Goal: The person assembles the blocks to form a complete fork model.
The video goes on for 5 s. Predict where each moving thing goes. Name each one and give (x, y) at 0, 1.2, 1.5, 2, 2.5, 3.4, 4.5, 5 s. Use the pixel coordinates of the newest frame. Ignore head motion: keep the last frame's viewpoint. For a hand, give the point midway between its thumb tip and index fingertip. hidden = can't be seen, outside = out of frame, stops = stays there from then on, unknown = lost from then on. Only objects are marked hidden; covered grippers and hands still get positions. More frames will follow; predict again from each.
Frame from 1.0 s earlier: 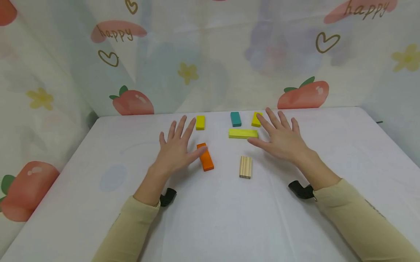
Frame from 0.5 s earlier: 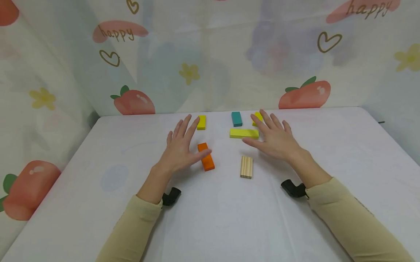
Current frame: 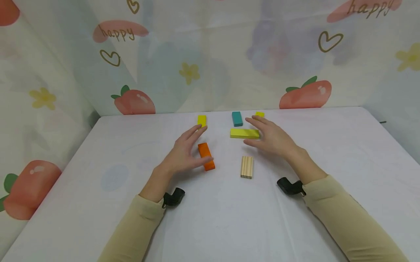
orange block: (207, 156) (207, 156) (207, 156) (207, 156) (211, 155) (224, 154) (229, 154) (229, 154)
long yellow block: (245, 133) (245, 133) (245, 133) (244, 133) (240, 133) (232, 133) (229, 134) (228, 135)
left hand: (217, 142) (217, 159) (217, 159) (217, 158) (221, 157) (234, 158) (240, 157) (239, 158)
right hand: (253, 131) (257, 136) (258, 135) (258, 134) (255, 133) (246, 133) stops

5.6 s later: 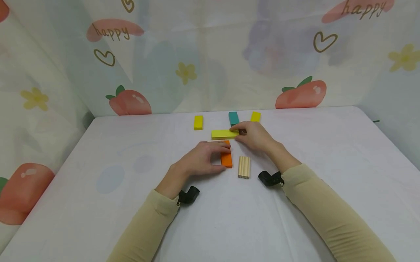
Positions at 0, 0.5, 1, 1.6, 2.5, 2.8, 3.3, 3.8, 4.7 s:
left hand: (236, 160) (236, 159) (236, 158) (236, 158) (233, 148) (232, 144) stops
right hand: (240, 134) (240, 135) (240, 135) (240, 135) (243, 133) (244, 135) (249, 146) (247, 164) (248, 170)

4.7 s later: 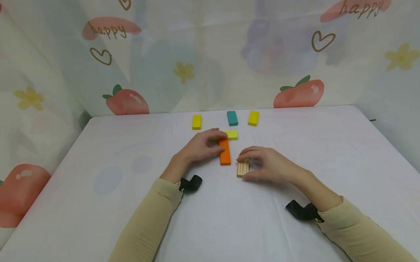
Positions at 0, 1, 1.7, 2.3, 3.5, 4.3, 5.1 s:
striped natural wood block: (243, 167) (243, 167) (240, 165) (233, 170) (227, 178) stops
right hand: (247, 169) (247, 169) (245, 167) (238, 172) (233, 179) stops

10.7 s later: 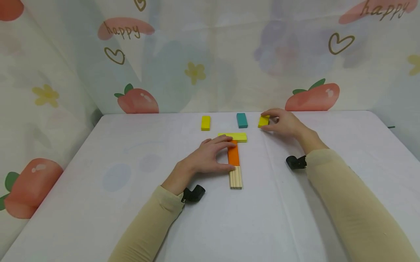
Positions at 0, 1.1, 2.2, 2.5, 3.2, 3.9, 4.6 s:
short yellow block: (264, 121) (257, 124) (250, 125) (248, 125) (245, 126) stops
right hand: (268, 122) (262, 124) (256, 126) stops

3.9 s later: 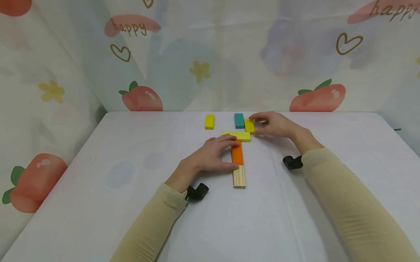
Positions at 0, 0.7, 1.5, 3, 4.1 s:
right hand: (258, 126) (258, 127) (259, 125) (244, 120) (243, 121)

